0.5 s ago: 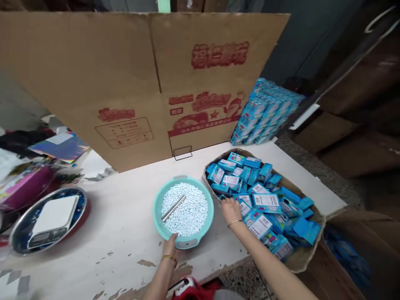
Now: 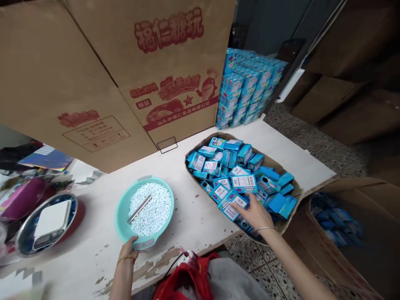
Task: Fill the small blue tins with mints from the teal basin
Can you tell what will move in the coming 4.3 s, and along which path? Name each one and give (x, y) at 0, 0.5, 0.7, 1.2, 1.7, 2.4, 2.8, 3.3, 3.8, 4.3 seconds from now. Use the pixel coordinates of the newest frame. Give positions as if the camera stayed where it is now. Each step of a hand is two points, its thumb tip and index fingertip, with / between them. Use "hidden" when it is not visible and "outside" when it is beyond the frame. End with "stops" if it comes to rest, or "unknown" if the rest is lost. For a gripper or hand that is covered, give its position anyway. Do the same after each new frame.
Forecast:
teal basin of mints: (145, 212) (163, 205) stops
narrow metal scoop: (140, 209) (140, 209) (140, 209) (128, 219) (119, 218) (124, 215) (143, 203) (130, 197) (125, 198) (128, 194)
small blue candy box: (234, 206) (216, 221) (187, 243) (174, 223) (158, 250) (165, 191) (174, 189) (174, 193) (164, 205) (174, 193)
right hand: (233, 200)/(244, 193) (206, 224)/(217, 212) (187, 233)/(190, 222) (176, 213)/(175, 215) (159, 258)/(152, 245) (161, 187)/(164, 187) (170, 187)/(174, 185) (173, 198)/(175, 190) (168, 208)/(163, 200) (174, 199)/(175, 191)

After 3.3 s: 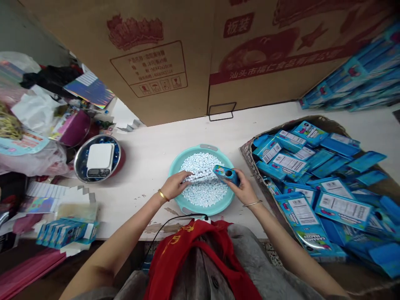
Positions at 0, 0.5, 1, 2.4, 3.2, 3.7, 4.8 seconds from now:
narrow metal scoop: (197, 177) (215, 192) (189, 169) (223, 186) (212, 177) (220, 188) (213, 174)
small blue candy box: (226, 174) (211, 183) (226, 174) (214, 181) (236, 169) (213, 181) (237, 170)
left hand: (191, 182)/(194, 176) (195, 186)/(199, 183) (180, 170)/(183, 170) (202, 184)/(201, 186) (205, 185)/(207, 180) (197, 186)/(198, 184) (205, 183)/(206, 178)
right hand: (227, 181)/(229, 171) (217, 189)/(213, 179) (226, 182)/(229, 173) (220, 188)/(216, 178) (232, 177)/(238, 169) (221, 188)/(217, 178) (233, 178)/(240, 170)

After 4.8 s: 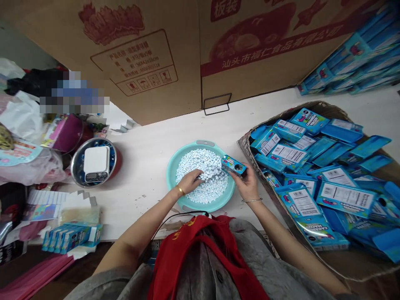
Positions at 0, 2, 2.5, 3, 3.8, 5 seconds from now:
narrow metal scoop: (208, 173) (190, 146) (145, 125) (157, 139) (200, 173) (209, 183)
small blue candy box: (234, 166) (182, 155) (145, 131) (144, 127) stops
small blue candy box: (269, 143) hidden hidden hidden (240, 187) (216, 182)
left hand: (202, 181)/(204, 175) (182, 161)/(184, 154) (142, 132)/(143, 129) (153, 147)/(155, 142) (198, 179)/(204, 174) (199, 190)/(208, 182)

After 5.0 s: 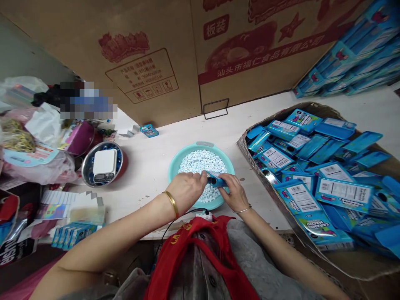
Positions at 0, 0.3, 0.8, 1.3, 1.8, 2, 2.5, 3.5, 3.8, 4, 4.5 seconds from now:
narrow metal scoop: (206, 177) (187, 177) (209, 178) (201, 180) (195, 169) (192, 170) (211, 175) (192, 169) (202, 178) (206, 179) (201, 180)
small blue candy box: (214, 179) (226, 169) (232, 167) (215, 177) (217, 176) (227, 171) (235, 166) (219, 175) (228, 170) (230, 170) (214, 177)
left hand: (196, 182)/(205, 177) (180, 179)/(184, 179) (205, 185)/(210, 179) (191, 185)/(196, 181) (184, 174)/(188, 174) (185, 172)/(189, 173) (206, 180)/(209, 176) (184, 175)/(187, 173) (200, 183)/(203, 180) (203, 185)/(205, 180) (191, 185)/(195, 181)
right hand: (221, 187)/(218, 177) (227, 178)/(232, 169) (231, 174)/(239, 167) (223, 184)/(221, 175) (224, 184)/(223, 175) (229, 179)/(231, 170) (233, 174)/(241, 167) (226, 183)/(224, 173) (231, 179)/(233, 169) (233, 179)/(235, 169) (222, 185)/(218, 175)

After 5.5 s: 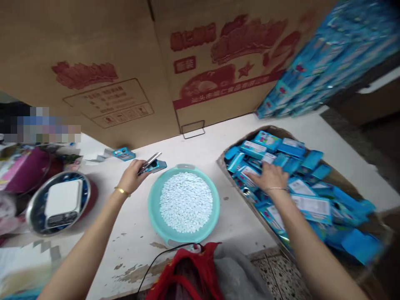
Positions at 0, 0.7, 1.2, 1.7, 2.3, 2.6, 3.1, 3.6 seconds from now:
narrow metal scoop: (150, 162) (125, 161) (122, 163) (184, 190) (192, 209) (189, 217) (194, 211) (190, 201)
small blue candy box: (155, 167) (129, 164) stops
small blue candy box: (249, 176) (229, 211) (211, 244) (232, 217) (227, 209) (207, 209) (202, 210) (218, 196)
left hand: (153, 172)/(152, 166) (122, 169)/(123, 163) (124, 173)/(124, 170) (179, 198)/(185, 191) (184, 218)/(189, 209) (181, 225)/(187, 216) (181, 217)/(184, 218) (189, 207)/(192, 204)

